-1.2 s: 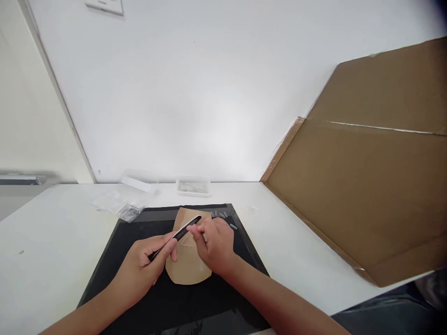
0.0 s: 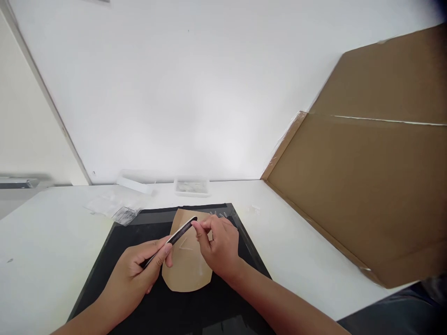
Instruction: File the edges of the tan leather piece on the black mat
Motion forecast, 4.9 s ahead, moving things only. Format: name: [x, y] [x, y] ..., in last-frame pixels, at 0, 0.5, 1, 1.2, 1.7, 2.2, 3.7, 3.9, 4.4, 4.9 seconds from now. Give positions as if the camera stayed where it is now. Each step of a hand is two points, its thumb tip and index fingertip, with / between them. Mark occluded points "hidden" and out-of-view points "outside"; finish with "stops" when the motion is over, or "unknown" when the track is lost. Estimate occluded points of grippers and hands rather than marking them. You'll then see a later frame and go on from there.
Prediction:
right hand: [195, 224]/[202, 233] [201, 220]/[205, 228] [192, 229]/[198, 237] [190, 229]/[197, 237] [195, 223]/[201, 231] [189, 231]/[197, 236] [197, 223]/[204, 230] [190, 231]/[198, 236] [195, 224]/[202, 231] [204, 216]/[210, 225]

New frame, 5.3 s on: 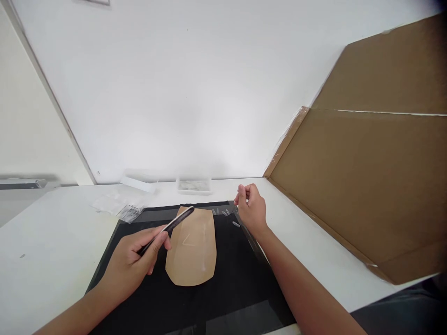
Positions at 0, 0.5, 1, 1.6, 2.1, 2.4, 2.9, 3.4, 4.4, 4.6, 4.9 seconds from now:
black nail file: [166, 230] [141, 206] [148, 210] [157, 217] [173, 237] [173, 237] [174, 238] stops
left hand: [168, 237]/[168, 249] [142, 210]/[142, 221] [148, 214]/[147, 225] [158, 223]/[156, 232] [172, 243]/[171, 256] [173, 243]/[173, 257] [174, 246]/[174, 257] [173, 247]/[175, 256] stops
right hand: [241, 186]/[241, 197] [235, 194]/[235, 199] [239, 196]/[234, 199] [221, 201]/[221, 201] [201, 229]/[199, 229] [201, 224]/[200, 222] [201, 222]/[204, 227] [201, 220]/[203, 229] [201, 220]/[203, 228] [193, 227]/[198, 233] [194, 226]/[201, 232]

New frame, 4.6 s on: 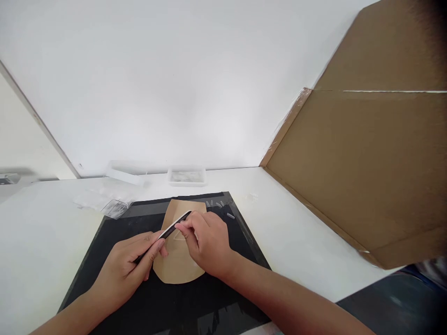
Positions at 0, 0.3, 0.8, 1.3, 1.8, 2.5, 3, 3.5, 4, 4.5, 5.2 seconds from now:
right hand: [181, 222]/[188, 228] [182, 221]/[190, 227] [186, 215]/[194, 224] [181, 223]/[189, 230] [188, 214]/[194, 223] [187, 216]/[194, 224] [180, 224]/[189, 230] [187, 215]/[194, 222] [192, 210]/[199, 218] [196, 211]/[201, 219] [192, 213]/[198, 220]

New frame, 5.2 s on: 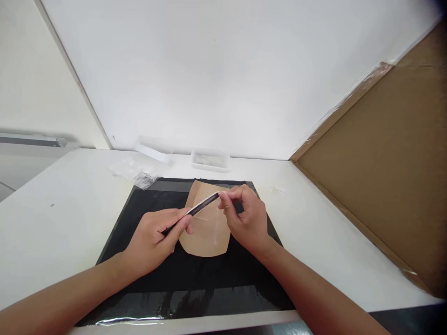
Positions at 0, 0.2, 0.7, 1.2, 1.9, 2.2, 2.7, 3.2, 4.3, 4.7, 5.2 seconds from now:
right hand: [221, 194]/[226, 202] [224, 194]/[228, 201] [224, 192]/[226, 202] [225, 193]/[224, 200] [221, 195]/[223, 201] [225, 192]/[226, 199] [224, 196]/[228, 203] [210, 204]/[215, 208] [224, 194]/[226, 203] [215, 198]/[217, 207] [210, 201]/[215, 208]

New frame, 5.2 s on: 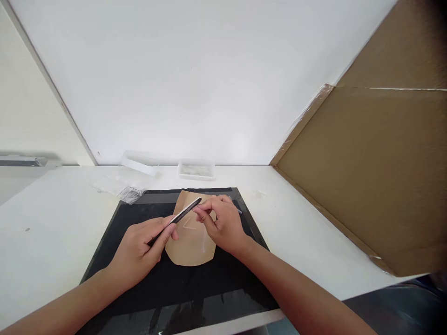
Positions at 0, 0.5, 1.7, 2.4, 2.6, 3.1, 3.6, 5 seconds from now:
left hand: [173, 228]/[176, 239] [172, 229]/[176, 240] [172, 228]/[175, 238] [170, 228]/[175, 231] [169, 226]/[173, 231] stops
right hand: [194, 209]/[199, 216] [192, 212]/[198, 220] [202, 202]/[207, 210] [230, 183]/[227, 182] [234, 182]/[228, 183] [261, 182]/[270, 180] [263, 183]/[269, 180] [253, 186]/[258, 181]

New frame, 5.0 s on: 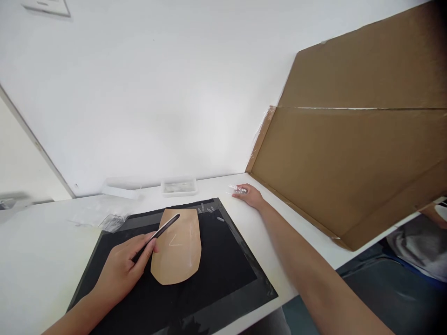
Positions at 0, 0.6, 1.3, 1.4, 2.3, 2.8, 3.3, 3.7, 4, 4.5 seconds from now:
black nail file: [156, 235] [151, 229] stops
small patterned glue tube: [239, 191] [254, 177] [255, 171] hidden hidden hidden hidden hidden hidden hidden
right hand: [233, 194]/[237, 189] [253, 179]/[255, 180] [253, 174]/[254, 176] unknown

